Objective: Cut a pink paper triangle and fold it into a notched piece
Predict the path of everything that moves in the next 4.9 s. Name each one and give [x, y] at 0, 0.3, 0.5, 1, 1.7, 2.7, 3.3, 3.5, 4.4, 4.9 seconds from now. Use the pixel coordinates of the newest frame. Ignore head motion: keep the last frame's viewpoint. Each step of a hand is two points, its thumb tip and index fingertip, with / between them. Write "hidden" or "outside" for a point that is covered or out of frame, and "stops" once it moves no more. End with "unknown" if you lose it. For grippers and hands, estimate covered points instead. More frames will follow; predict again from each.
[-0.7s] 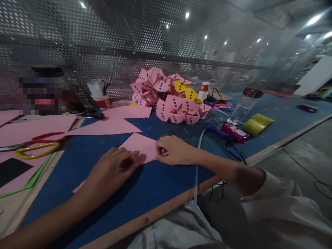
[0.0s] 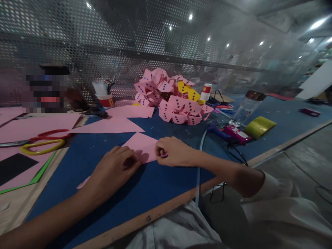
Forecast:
left hand: [141, 160]/[136, 165] [140, 160]/[136, 164] [142, 160]/[135, 165] [142, 160]/[136, 164] [143, 160]/[135, 165] [140, 161]/[135, 164] [131, 165]/[131, 167] [128, 166]/[128, 167] [118, 168]/[115, 171] [113, 171]/[112, 172]

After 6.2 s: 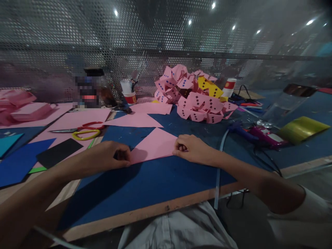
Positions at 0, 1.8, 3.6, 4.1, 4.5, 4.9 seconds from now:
left hand: [130, 163]/[126, 163] [118, 165]/[118, 165] [128, 166]/[125, 160] [144, 159]/[140, 161] [144, 158]/[139, 161] [148, 156]/[142, 160]
right hand: [175, 152]/[178, 152] [174, 152]/[177, 152] [175, 152]/[177, 152] [175, 153]/[177, 152] [166, 157]/[169, 156] [159, 155]/[159, 156]

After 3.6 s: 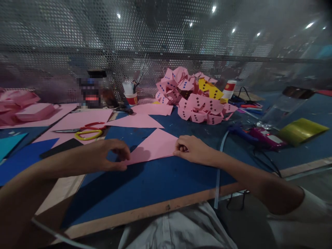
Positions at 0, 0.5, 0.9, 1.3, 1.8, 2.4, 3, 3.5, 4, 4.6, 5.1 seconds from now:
left hand: [130, 165]/[127, 160] [145, 159]/[141, 161] [145, 158]/[140, 161] [149, 156]/[143, 160] [152, 153]/[148, 158] [152, 154]/[149, 157] [151, 155]/[149, 157] [151, 156]/[149, 157] [154, 155]/[149, 158] stops
right hand: [175, 153]/[178, 153] [175, 153]/[178, 153] [167, 157]/[169, 156] [160, 155]/[160, 156] [159, 156]/[161, 155] [162, 156]/[163, 155] [167, 154]/[167, 154] [171, 154]/[171, 154] [177, 154]/[177, 154] [179, 154]/[179, 153] [180, 154]/[180, 153]

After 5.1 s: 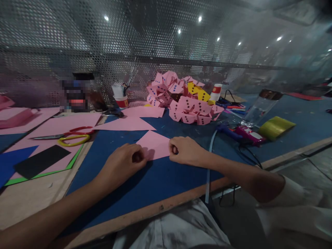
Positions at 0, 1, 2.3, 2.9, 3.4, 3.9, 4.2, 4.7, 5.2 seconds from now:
right hand: [173, 155]/[173, 154] [179, 153]/[179, 152] [185, 151]/[183, 150] [188, 149]/[186, 149] [191, 149]/[188, 148] [196, 148]/[188, 147] [184, 147]/[182, 147] [179, 152]/[180, 150] [183, 152]/[180, 150]

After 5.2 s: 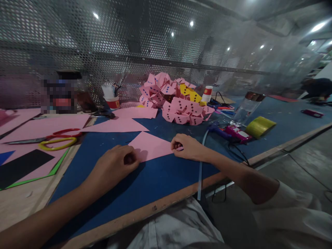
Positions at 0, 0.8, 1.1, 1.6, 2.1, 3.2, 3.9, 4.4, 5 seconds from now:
left hand: [137, 159]/[132, 163] [139, 158]/[132, 163] [136, 159]/[133, 163] [135, 160]/[134, 161] [134, 161]/[133, 162] [128, 165]/[124, 166] [127, 165]/[125, 166] [118, 167]/[125, 166] [121, 167]/[125, 166]
right hand: [176, 152]/[174, 150] [163, 151]/[162, 152] [151, 157]/[152, 155] stops

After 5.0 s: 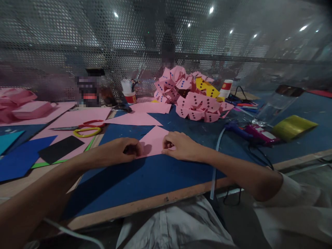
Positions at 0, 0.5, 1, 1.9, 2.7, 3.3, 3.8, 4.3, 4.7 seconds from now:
left hand: [136, 157]/[140, 157] [132, 158]/[139, 157] [133, 158]/[140, 156] [132, 159]/[133, 155] [132, 159]/[133, 154] [130, 159]/[132, 155] [129, 160]/[131, 156] [122, 160]/[128, 157] [123, 160]/[128, 157]

